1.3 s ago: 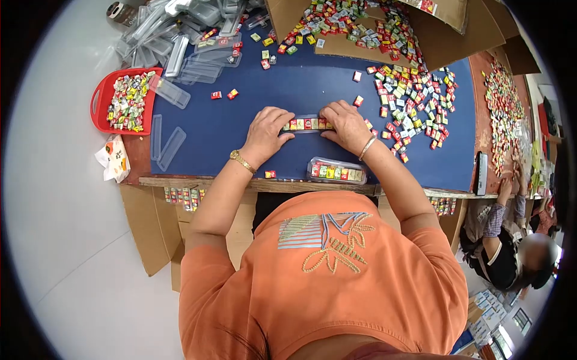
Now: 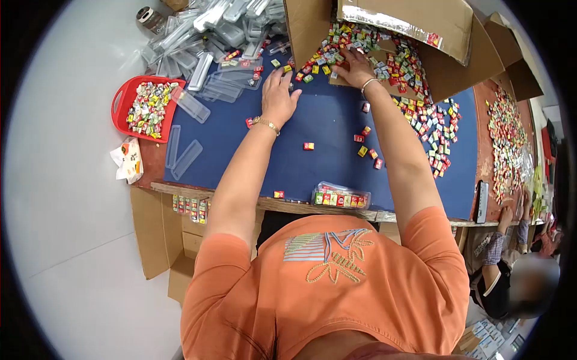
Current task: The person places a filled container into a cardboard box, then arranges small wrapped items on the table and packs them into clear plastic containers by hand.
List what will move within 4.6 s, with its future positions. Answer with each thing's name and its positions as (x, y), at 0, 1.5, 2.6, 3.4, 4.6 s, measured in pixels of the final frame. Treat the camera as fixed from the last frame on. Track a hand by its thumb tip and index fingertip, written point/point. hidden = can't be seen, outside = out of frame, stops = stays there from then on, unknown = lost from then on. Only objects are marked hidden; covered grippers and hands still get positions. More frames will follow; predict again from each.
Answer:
clear plastic container: (241, 75) (241, 69) (247, 76) (297, 167) (340, 174)
left hand: (299, 91)/(290, 72) (246, 85)/(245, 77) (246, 79)/(247, 79) (303, 163)/(305, 161) (304, 130)/(305, 120)
right hand: (331, 69)/(341, 49) (315, 148)/(306, 128) (356, 139)/(353, 129) (466, 344)/(479, 345) (458, 294)/(472, 282)

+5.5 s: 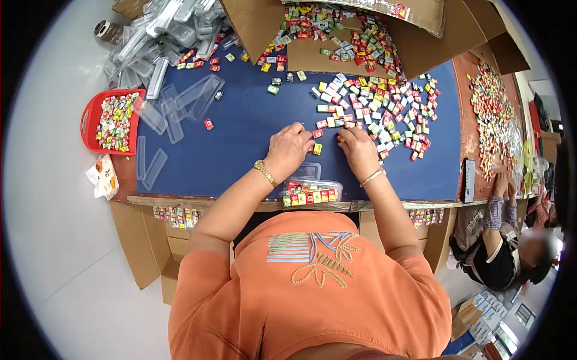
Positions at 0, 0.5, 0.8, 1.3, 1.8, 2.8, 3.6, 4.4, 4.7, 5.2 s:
clear plastic container: (303, 171) (303, 171) (303, 171) (303, 171) (303, 171) (303, 171) (303, 171) (303, 171) (303, 171) (293, 179)
row of small colorful wrapped items: hidden (315, 147) (316, 147) (320, 147) (317, 147) (314, 144) (302, 146) (311, 144) (309, 153) (297, 169)
left hand: (313, 144)/(309, 138) (298, 143)/(291, 138) (303, 144)/(301, 131) (313, 150)/(313, 134) (294, 133)/(290, 125) (302, 153)/(306, 138) (285, 152)/(287, 142) (306, 154)/(307, 139) (300, 158)/(302, 146) (274, 177)/(280, 160)
right hand: (340, 145)/(341, 134) (322, 150)/(328, 140) (324, 129)/(318, 122) (336, 138)/(342, 128) (340, 132)/(341, 126) (331, 146)/(332, 131) (313, 144)/(317, 137) (328, 147)/(320, 135) (322, 156)/(316, 146) (319, 171)/(316, 161)

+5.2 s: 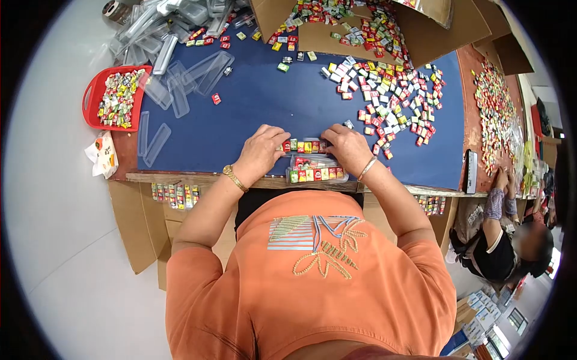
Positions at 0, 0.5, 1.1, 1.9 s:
clear plastic container: (305, 149) (306, 122) (305, 121) (324, 175)
row of small colorful wrapped items: (305, 146) (306, 123) (305, 122) (322, 169)
left hand: (281, 153)/(288, 136) (291, 133)/(294, 121) (285, 136)/(286, 111) (304, 180)/(315, 151)
right hand: (326, 149)/(324, 139) (320, 124)/(318, 117) (328, 132)/(321, 115) (336, 182)/(329, 157)

